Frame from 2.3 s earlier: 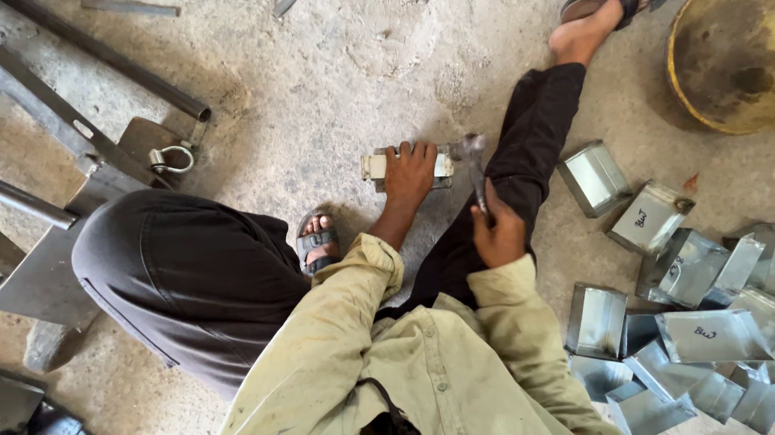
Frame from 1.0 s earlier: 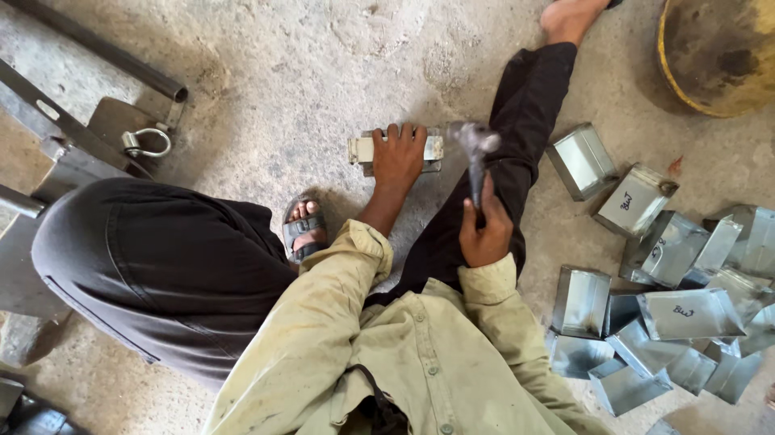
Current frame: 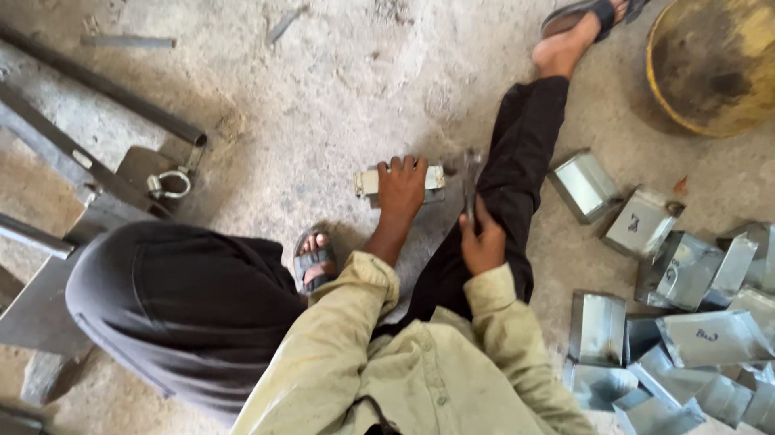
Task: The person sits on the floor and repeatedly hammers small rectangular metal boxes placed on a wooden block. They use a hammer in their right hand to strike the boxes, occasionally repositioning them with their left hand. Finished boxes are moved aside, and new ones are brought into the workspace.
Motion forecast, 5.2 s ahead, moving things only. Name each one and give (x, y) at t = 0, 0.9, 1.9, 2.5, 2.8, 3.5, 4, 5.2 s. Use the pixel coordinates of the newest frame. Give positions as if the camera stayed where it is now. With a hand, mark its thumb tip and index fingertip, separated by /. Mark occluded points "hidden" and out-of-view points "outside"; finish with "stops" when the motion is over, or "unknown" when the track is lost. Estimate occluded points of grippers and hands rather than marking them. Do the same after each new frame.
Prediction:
ball-peen hammer: (470, 184) (469, 196) (465, 220) (446, 200) (443, 205) (457, 195) (457, 195) (415, 196)
rectangular sheet-metal box: (400, 180) (394, 183) (437, 166) (442, 162) (442, 160) (391, 154) (396, 165) (421, 146)
left hand: (418, 170)/(421, 162) (424, 161)/(409, 180) (405, 158)/(420, 161) (401, 167)/(411, 161) (403, 162)/(416, 160) (417, 169)/(418, 164) (360, 172)/(353, 159) (446, 127)/(439, 133)
right hand: (464, 215)/(476, 194) (460, 232)/(478, 205) (462, 279)/(480, 244) (445, 257)/(457, 227) (451, 252)/(459, 223) (453, 226)/(466, 203) (450, 228)/(464, 206) (424, 222)/(422, 201)

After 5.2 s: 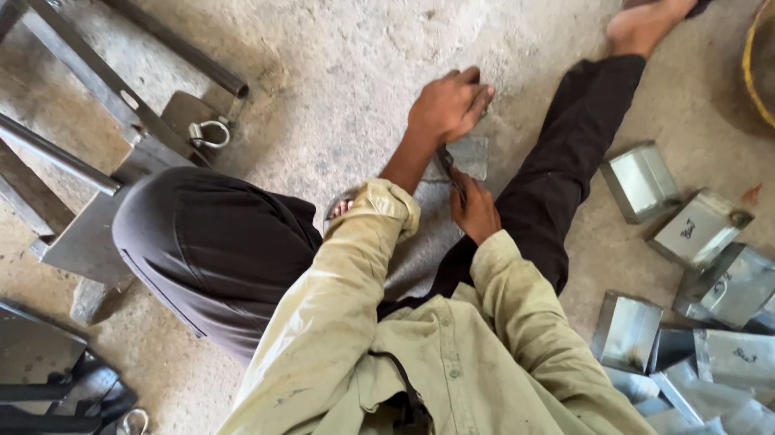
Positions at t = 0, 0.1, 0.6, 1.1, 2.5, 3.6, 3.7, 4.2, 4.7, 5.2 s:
ball-peen hammer: (447, 161) (448, 162) (441, 156) (522, 153) (505, 152) (486, 148) (476, 142) (437, 136) (442, 127) (443, 129)
rectangular sheet-metal box: (460, 106) (462, 111) (467, 101) (428, 103) (432, 150) (420, 149) stops
left hand: (491, 87)/(483, 93) (492, 91)/(485, 96) (472, 114)/(482, 85) (391, 111)/(384, 104) (418, 124)/(428, 102) (422, 174)/(409, 134) (426, 177)/(411, 133) (435, 172)/(411, 135) (419, 179)/(410, 138) (416, 174)/(415, 134)
right hand: (454, 189)/(454, 168) (452, 186)/(455, 164) (450, 188)/(453, 168) (506, 183)/(520, 164) (493, 186)/(509, 166) (477, 182)/(491, 160) (471, 176)/(483, 156) (442, 169)/(447, 149) (449, 161)/(451, 143) (449, 160)/(452, 140)

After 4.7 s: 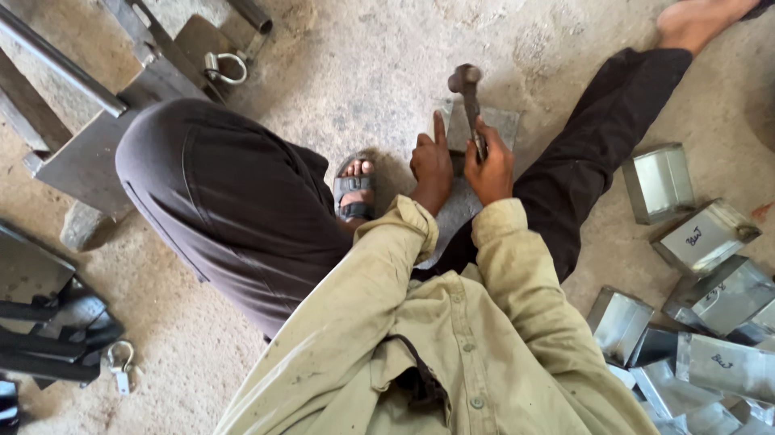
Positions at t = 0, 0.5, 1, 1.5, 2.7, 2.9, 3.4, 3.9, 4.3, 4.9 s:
ball-peen hammer: (471, 105) (471, 107) (476, 118) (514, 134) (534, 96) (506, 115) (535, 101) (534, 129) (507, 129) (545, 135)
rectangular sheet-metal box: (442, 127) (444, 127) (443, 130) (398, 129) (451, 125) (450, 125) (456, 128) (457, 129) (458, 134) (464, 95)
left hand: (434, 159)/(431, 115) (431, 154)/(436, 112) (431, 154)/(434, 114) (391, 119)/(372, 102) (455, 99)/(480, 92) (459, 100)/(478, 96) (461, 104)/(482, 100) (460, 102)/(484, 96) (472, 103)/(486, 99) (483, 96)/(503, 78)
right hand: (472, 142)/(478, 122) (472, 141)/(478, 120) (478, 153)/(484, 134) (504, 166)/(515, 153) (526, 154)/(549, 120) (509, 154)/(519, 119) (522, 156)/(546, 125) (520, 170)/(543, 144) (512, 164)/(524, 131) (520, 171)/(538, 150)

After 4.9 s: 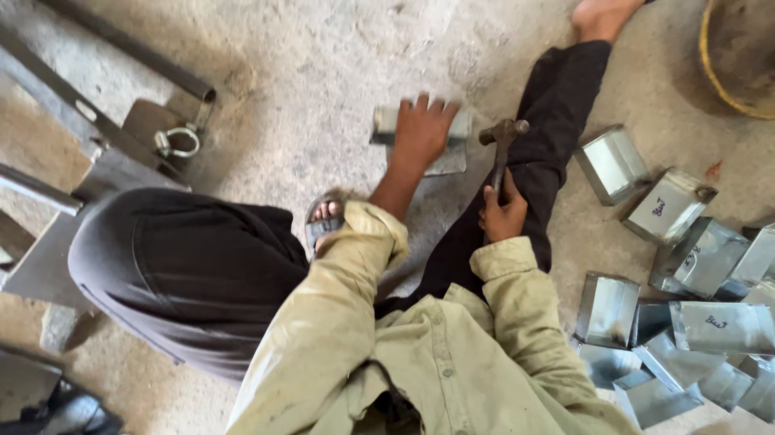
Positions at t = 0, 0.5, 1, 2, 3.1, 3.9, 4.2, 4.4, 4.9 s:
ball-peen hammer: (503, 149) (495, 137) (496, 132) (495, 141) (503, 146) (501, 156) (471, 165) stops
rectangular sheet-metal box: (419, 123) (419, 133) (419, 137) (421, 134) (422, 136) (416, 127) (436, 126) stops
left hand: (437, 121)/(452, 102) (442, 123)/(442, 120) (443, 123)/(443, 121) (443, 121)/(443, 118) (443, 123)/(444, 120) (418, 124)/(419, 104) (413, 134)/(411, 109) stops
right hand: (486, 186)/(499, 163) (493, 179)/(510, 151) (493, 173)/(509, 146) (494, 184)/(506, 156) (500, 185)/(514, 159) (492, 190)/(503, 170) (468, 198)/(474, 179) stops

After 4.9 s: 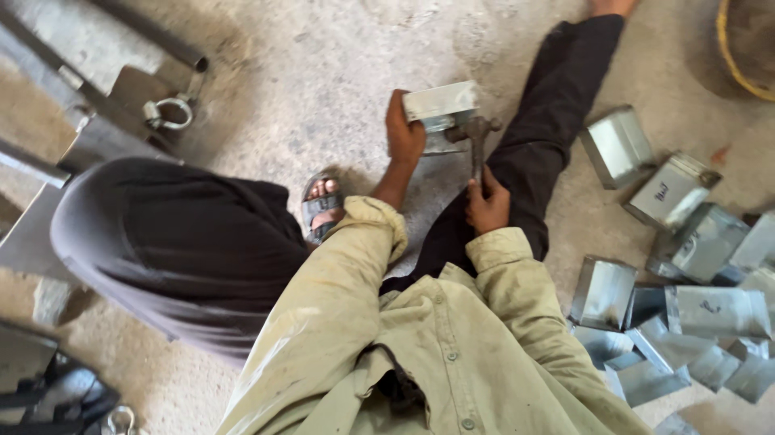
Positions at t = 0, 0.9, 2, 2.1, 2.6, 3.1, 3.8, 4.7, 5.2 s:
ball-peen hammer: (476, 146) (479, 147) (471, 140) (472, 135) (518, 149) (539, 191) (491, 152) (512, 139) (477, 157)
rectangular sheet-metal box: (441, 108) (394, 121) (405, 143) (403, 135) (465, 103) (472, 114) (478, 117) (456, 91) (384, 137)
left hand: (411, 122)/(409, 96) (366, 104)/(356, 91) (414, 113)/(401, 97) (439, 141)/(423, 124) (423, 96)/(435, 108) (429, 113)/(439, 110) (432, 112)/(441, 106) (419, 87)/(430, 101) (384, 111)/(378, 111)
right hand: (470, 181)/(474, 161) (470, 184)/(480, 164) (464, 176)/(477, 153) (466, 175)/(480, 152) (491, 197)/(519, 166) (500, 243)/(534, 230) (486, 217)/(499, 195) (495, 196)/(512, 178) (469, 194)/(479, 180)

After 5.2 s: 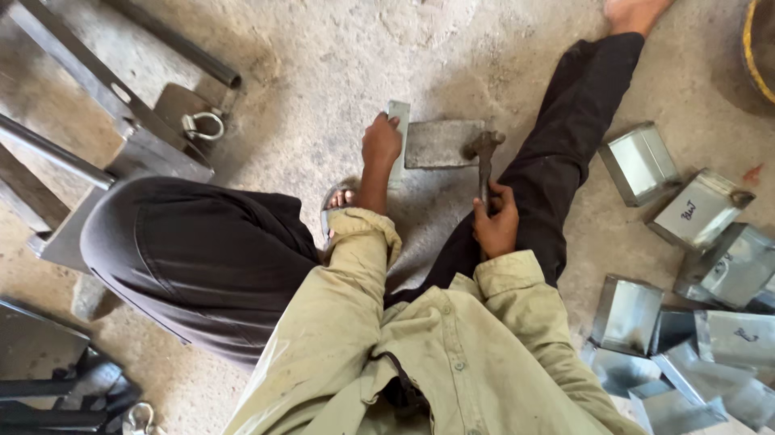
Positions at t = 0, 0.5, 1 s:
rectangular sheet-metal box: (395, 143) (362, 139) (404, 118)
left hand: (395, 118)/(390, 118) (388, 138)/(391, 135) (431, 147)/(427, 146)

